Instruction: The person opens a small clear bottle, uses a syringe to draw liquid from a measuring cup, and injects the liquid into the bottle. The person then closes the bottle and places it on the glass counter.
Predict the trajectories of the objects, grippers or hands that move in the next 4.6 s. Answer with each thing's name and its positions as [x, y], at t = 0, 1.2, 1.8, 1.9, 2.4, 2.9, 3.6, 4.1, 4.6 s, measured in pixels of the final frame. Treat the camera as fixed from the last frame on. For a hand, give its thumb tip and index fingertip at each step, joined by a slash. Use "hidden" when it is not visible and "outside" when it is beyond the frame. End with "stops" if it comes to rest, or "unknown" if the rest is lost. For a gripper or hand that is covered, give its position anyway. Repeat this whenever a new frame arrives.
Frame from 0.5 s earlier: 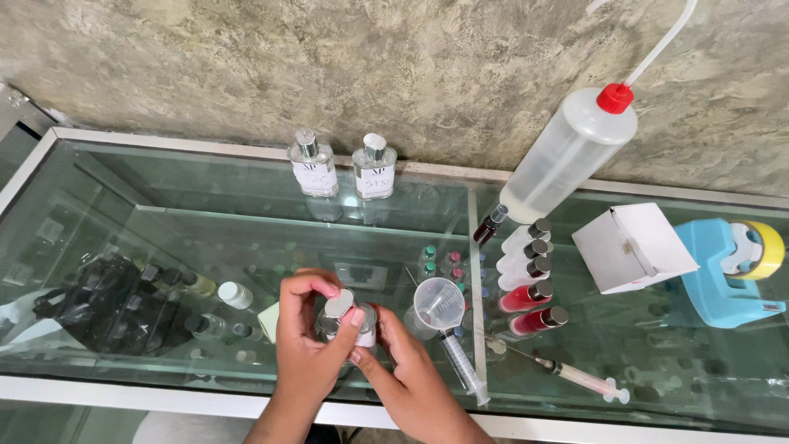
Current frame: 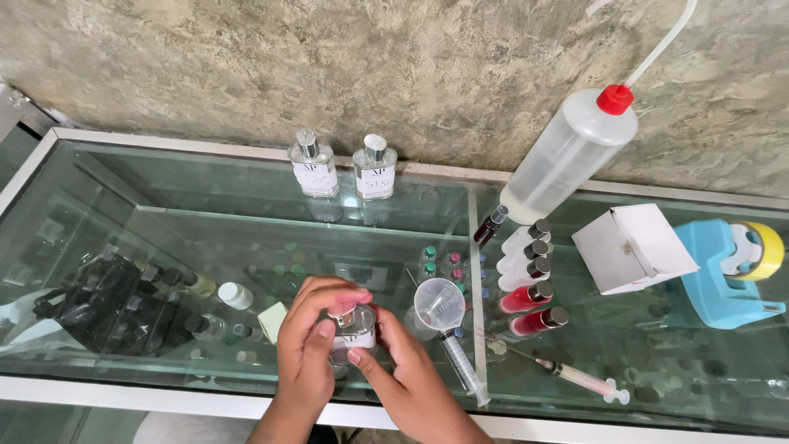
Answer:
silver spray cap with dip tube: [344, 311] [336, 314] [356, 305] [346, 301] [180, 274] [290, 263] [316, 276] stops
left hand: [327, 317]/[364, 300] [332, 326]/[361, 296] [359, 314]/[363, 287] [355, 311]/[348, 287] [174, 291]/[156, 266] [291, 271]/[278, 258] [318, 290]/[311, 270] [322, 293]/[313, 273] [237, 304]/[218, 286]
right hand: [351, 349]/[348, 315] [352, 350]/[349, 313] [353, 348]/[348, 314] [353, 350]/[349, 314] [355, 350]/[351, 315] [356, 351]/[350, 317] [363, 383]/[379, 314] [468, 396]/[463, 378] [470, 401]/[463, 378]

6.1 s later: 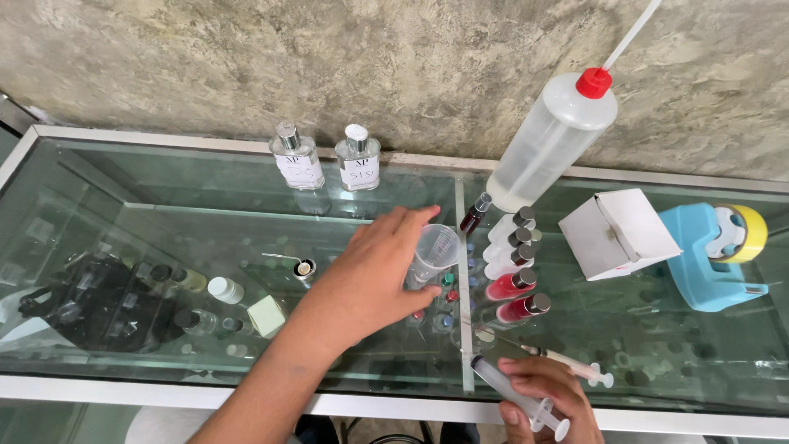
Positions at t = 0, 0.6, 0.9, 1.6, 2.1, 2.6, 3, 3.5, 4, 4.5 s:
large clear plastic syringe: [512, 392] [536, 367] [386, 230] [327, 229] [332, 248] [344, 241] stops
left hand: [436, 290]/[438, 212] [309, 348]/[309, 285] [336, 345]/[337, 309] [332, 349]/[334, 315] [343, 345]/[345, 311] [347, 350]/[340, 305] [344, 351]/[341, 316] stops
right hand: [511, 394]/[516, 386] [520, 376]/[531, 319] [422, 213]/[368, 209] [336, 193]/[306, 206] [329, 220]/[325, 234] [337, 219]/[326, 234] [333, 218]/[323, 235] [335, 217]/[321, 232] [337, 213]/[320, 228] [338, 211]/[319, 225]

